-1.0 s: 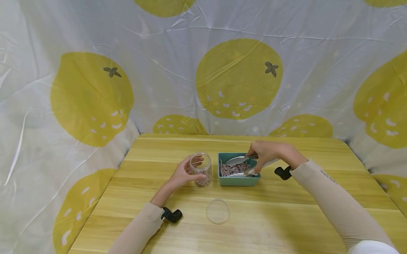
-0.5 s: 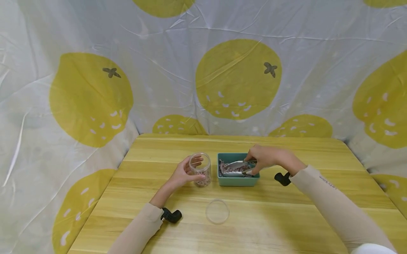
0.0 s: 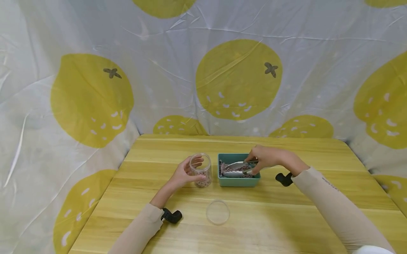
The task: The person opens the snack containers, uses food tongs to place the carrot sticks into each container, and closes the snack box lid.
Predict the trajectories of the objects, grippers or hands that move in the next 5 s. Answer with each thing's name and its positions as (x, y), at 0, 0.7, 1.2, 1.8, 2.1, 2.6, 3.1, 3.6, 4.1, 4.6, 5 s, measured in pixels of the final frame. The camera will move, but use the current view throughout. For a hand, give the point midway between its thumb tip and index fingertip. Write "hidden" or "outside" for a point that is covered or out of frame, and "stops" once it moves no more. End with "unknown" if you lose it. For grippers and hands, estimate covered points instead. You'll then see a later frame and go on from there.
metal food tongs: (243, 169) (244, 166) (245, 164) (248, 161) (249, 161) (251, 157) (249, 151) (239, 148) (227, 152) (222, 153) (220, 154)
bunch of purplish snack sticks: (225, 169) (224, 165) (224, 163) (225, 161) (227, 161) (228, 156) (224, 149) (212, 147) (200, 154) (199, 156) (198, 158)
right hand: (244, 169) (247, 166) (249, 163) (252, 161) (254, 161) (255, 158) (254, 152) (241, 149) (228, 153) (223, 154) (221, 155)

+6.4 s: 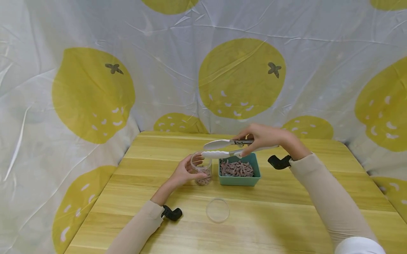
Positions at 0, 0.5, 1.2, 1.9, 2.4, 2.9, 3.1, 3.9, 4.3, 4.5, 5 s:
metal food tongs: (230, 149) (248, 155) (248, 164) (245, 167) (243, 168) (243, 169) (243, 168) (243, 168) (244, 166) (245, 165) (249, 162)
bunch of purplish snack sticks: hidden hidden hidden hidden hidden (231, 170) (229, 170) (224, 167) (224, 165) (224, 163) (228, 160)
right hand: (232, 149) (249, 154) (248, 163) (243, 166) (244, 168) (243, 169) (243, 169) (244, 168) (245, 166) (247, 165) (252, 162)

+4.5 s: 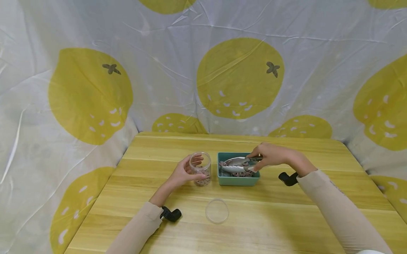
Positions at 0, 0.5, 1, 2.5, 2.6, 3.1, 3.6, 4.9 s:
metal food tongs: (244, 165) (248, 162) (252, 158) (241, 146) (238, 146) (228, 149) (224, 152) (220, 154)
bunch of purplish snack sticks: (223, 164) (227, 161) (230, 156) (213, 145) (211, 145) (201, 150) (199, 154) (198, 161)
right hand: (246, 165) (251, 163) (256, 159) (243, 147) (240, 147) (229, 149) (225, 152) (222, 154)

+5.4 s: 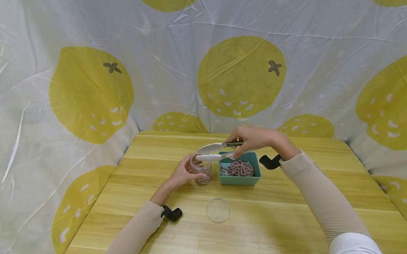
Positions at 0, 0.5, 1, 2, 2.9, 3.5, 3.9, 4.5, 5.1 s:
metal food tongs: (222, 151) (235, 147) (252, 153) (255, 163) (251, 167) (250, 167) (250, 166) (252, 161) (255, 156)
bunch of purplish snack sticks: hidden hidden hidden hidden (236, 168) (230, 168) (229, 166) (229, 160) (230, 154)
right hand: (223, 152) (237, 147) (254, 154) (257, 163) (254, 167) (253, 167) (254, 166) (255, 162) (258, 157)

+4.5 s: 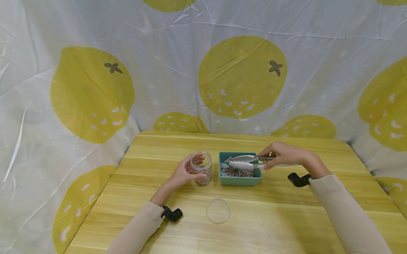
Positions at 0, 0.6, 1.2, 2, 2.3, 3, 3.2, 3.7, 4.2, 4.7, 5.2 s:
metal food tongs: (252, 162) (255, 156) (249, 148) (230, 150) (226, 153) (224, 154) (224, 154) (236, 152) (253, 157) (255, 163) (251, 164)
bunch of purplish snack sticks: (229, 161) (230, 155) (220, 146) (202, 150) (200, 154) (199, 159) hidden hidden hidden hidden hidden
right hand: (256, 163) (258, 158) (252, 148) (232, 150) (228, 153) (225, 155) (226, 155) (239, 152) (255, 157) (256, 161) (253, 163)

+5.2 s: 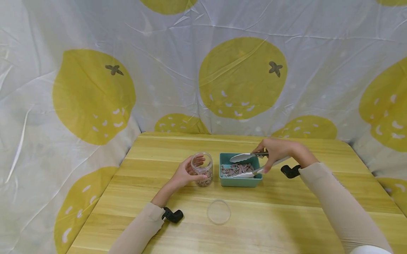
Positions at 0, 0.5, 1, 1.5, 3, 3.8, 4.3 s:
bunch of purplish snack sticks: hidden hidden hidden hidden (235, 171) (225, 170) (225, 167)
right hand: (253, 163) (252, 164) (251, 163) (251, 166) stops

